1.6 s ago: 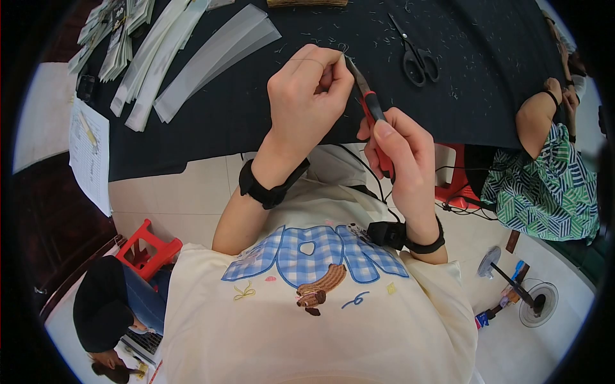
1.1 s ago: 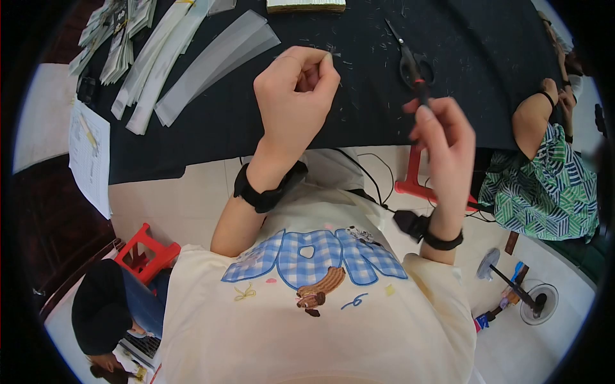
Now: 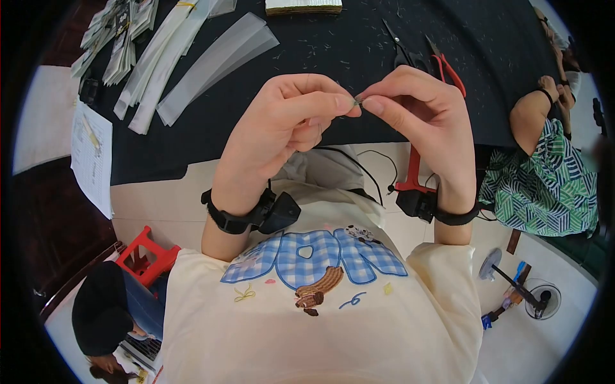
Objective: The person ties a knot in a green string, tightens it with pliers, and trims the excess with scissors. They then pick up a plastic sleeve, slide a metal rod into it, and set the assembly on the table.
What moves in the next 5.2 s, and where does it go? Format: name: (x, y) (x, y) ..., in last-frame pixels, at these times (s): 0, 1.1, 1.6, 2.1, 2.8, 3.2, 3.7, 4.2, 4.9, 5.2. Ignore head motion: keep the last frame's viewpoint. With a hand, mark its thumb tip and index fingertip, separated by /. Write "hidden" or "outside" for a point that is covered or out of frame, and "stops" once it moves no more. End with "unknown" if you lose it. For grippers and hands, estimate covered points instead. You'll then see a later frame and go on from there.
black scissors: (403, 52) (403, 52) (403, 52) (405, 59) (393, 110) (392, 98) (399, 123) (385, 113) (389, 65) (389, 65)
small metal hook tied with green string: (357, 103) (367, 104) (355, 82) (338, 68) (343, 70) (328, 69) (317, 69) (315, 70) (332, 69) (331, 64)
left hand: (345, 101)/(349, 109) (356, 104)/(361, 112) (351, 89)/(351, 92) (331, 70)/(331, 74) (332, 72)/(335, 75) (319, 74)/(323, 76) (307, 73)/(311, 77) (306, 74)/(310, 77) (326, 69)/(329, 74) (325, 67)/(328, 69)
right hand: (372, 104)/(365, 97) (376, 105)/(375, 97) (408, 69)/(417, 63) (410, 84)/(420, 71) (401, 146)/(414, 117) (406, 125)/(420, 100) (423, 126)/(394, 152) (417, 113)/(374, 139) (421, 85)/(416, 47) (411, 84)/(407, 53)

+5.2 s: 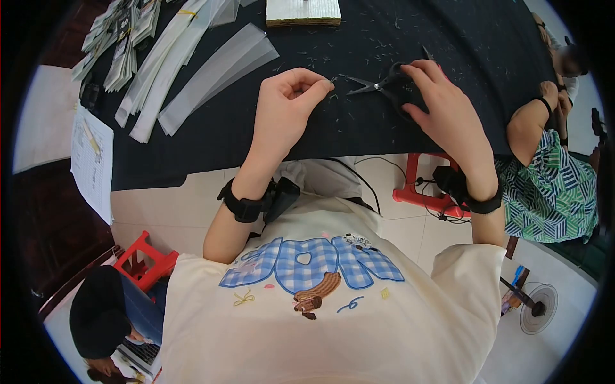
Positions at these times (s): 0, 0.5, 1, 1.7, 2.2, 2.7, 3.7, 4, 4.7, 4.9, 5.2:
black scissors: (387, 88) (387, 88) (387, 88) (391, 85) (396, 90) (378, 109) (364, 103) (363, 104) (362, 103) stops
small metal hook tied with green string: (333, 81) (329, 79) (328, 79) (326, 78) (323, 78) (320, 80) (326, 88) (325, 88) (324, 87) (323, 87) (322, 82)
left hand: (328, 84)/(330, 86) (325, 81)/(328, 84) (323, 81)/(325, 84) (321, 81)/(324, 85) (317, 80)/(321, 85) (313, 84)/(318, 87) (317, 90)/(320, 90) unknown
right hand: (412, 100)/(408, 69) (366, 100)/(358, 91) (364, 101)/(357, 91) (423, 91)/(416, 75) (414, 117)/(418, 87) (385, 136)/(401, 103) (386, 125)/(389, 95) (386, 121)/(390, 94) (386, 118)/(387, 95) stops

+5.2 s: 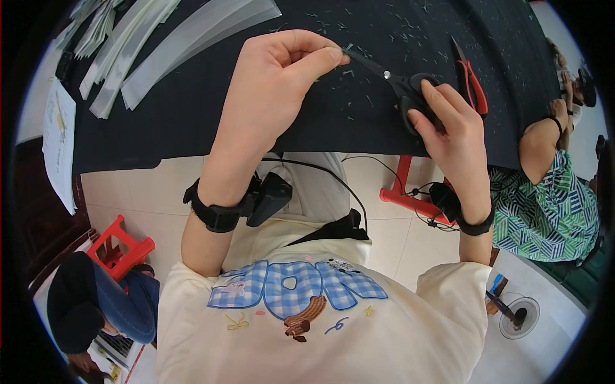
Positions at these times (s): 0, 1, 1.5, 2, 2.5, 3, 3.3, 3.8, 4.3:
right hand: (412, 113)/(419, 86) (408, 118)/(417, 94) (407, 118)/(418, 94) (405, 119)/(415, 95) (407, 119)/(417, 98) (405, 120)/(416, 100) (404, 123)/(415, 106) (403, 125)/(419, 117) (400, 123)/(420, 117)

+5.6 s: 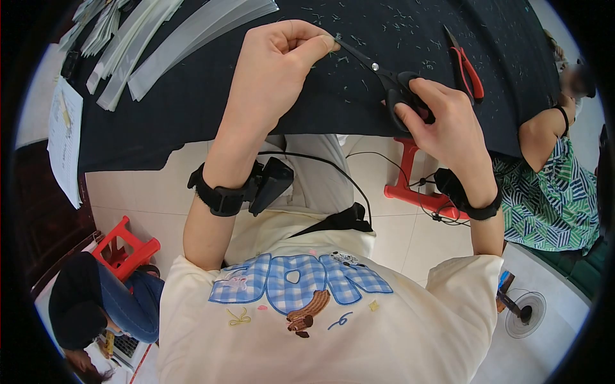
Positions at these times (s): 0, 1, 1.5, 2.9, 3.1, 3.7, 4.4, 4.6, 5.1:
black scissors: (385, 77) (396, 78) (383, 74) (378, 76) (379, 75) (413, 59) (411, 43) (412, 40) (429, 31)
small metal hook tied with green string: hidden (338, 37) (335, 36) (332, 35) (333, 35) (333, 31) (388, 32) (407, 47) (364, 58)
right hand: (398, 107)/(418, 103) (403, 112)/(417, 99) (391, 108)/(411, 100) (386, 108)/(407, 105) (388, 106)/(408, 104) (408, 89)/(422, 90) (427, 72)/(444, 73) (433, 62)/(447, 68) (450, 62)/(450, 39)

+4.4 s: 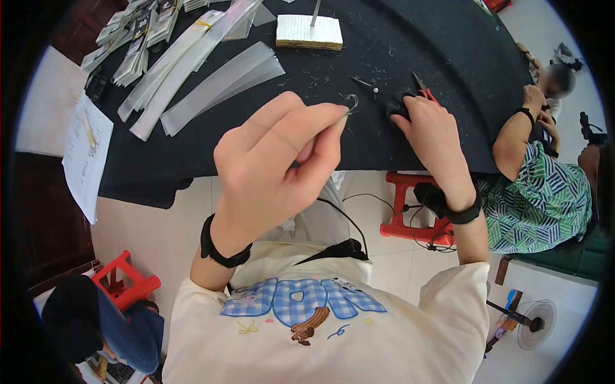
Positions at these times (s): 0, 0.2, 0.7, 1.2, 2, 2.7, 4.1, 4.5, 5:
black scissors: (384, 95) (384, 93) (390, 88) (412, 108) (387, 109) stops
small metal hook tied with green string: (352, 106) (358, 114) (341, 120) (328, 97) (330, 98) (340, 116) (354, 129) stops
left hand: (323, 123)/(336, 110) (327, 132)/(341, 120) (322, 119)/(330, 122) (315, 102)/(320, 106) (323, 108)/(323, 108) (328, 125)/(330, 122) (334, 142)/(339, 136) (331, 150)/(342, 138) (331, 153)/(344, 141)
right hand: (398, 116)/(411, 115) (400, 108)/(412, 111) (404, 108)/(406, 90) (408, 134)/(408, 115) (356, 130)/(336, 92) (351, 131)/(355, 116) (373, 138)/(361, 133) (369, 144)/(355, 137) (362, 149)/(354, 142)

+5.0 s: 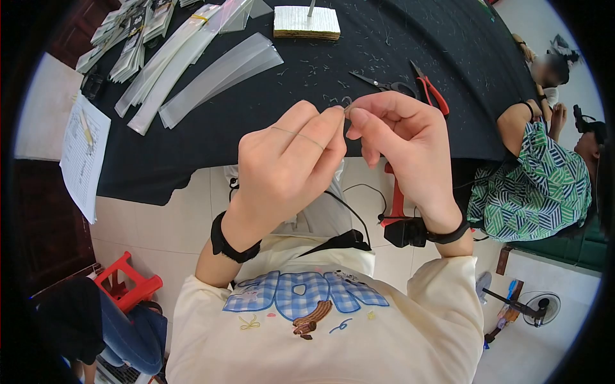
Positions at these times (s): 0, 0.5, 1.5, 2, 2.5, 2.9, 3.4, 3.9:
small metal hook tied with green string: (347, 104) (339, 102) (334, 103) (344, 108) (332, 99) (340, 96) (336, 92) (345, 110)
left hand: (327, 126)/(339, 110) (324, 125)/(332, 113) (322, 123)/(329, 113) (327, 130)/(336, 115) (320, 118)/(326, 109) (325, 115)/(332, 104) (326, 110)/(333, 103) (335, 111)/(338, 115)
right hand: (357, 118)/(349, 113) (362, 119)/(356, 117) (356, 125)/(352, 124) (351, 123)/(346, 121) (357, 120)/(353, 118) (349, 109)/(344, 107) (360, 111)/(355, 110) (408, 104)/(410, 94)

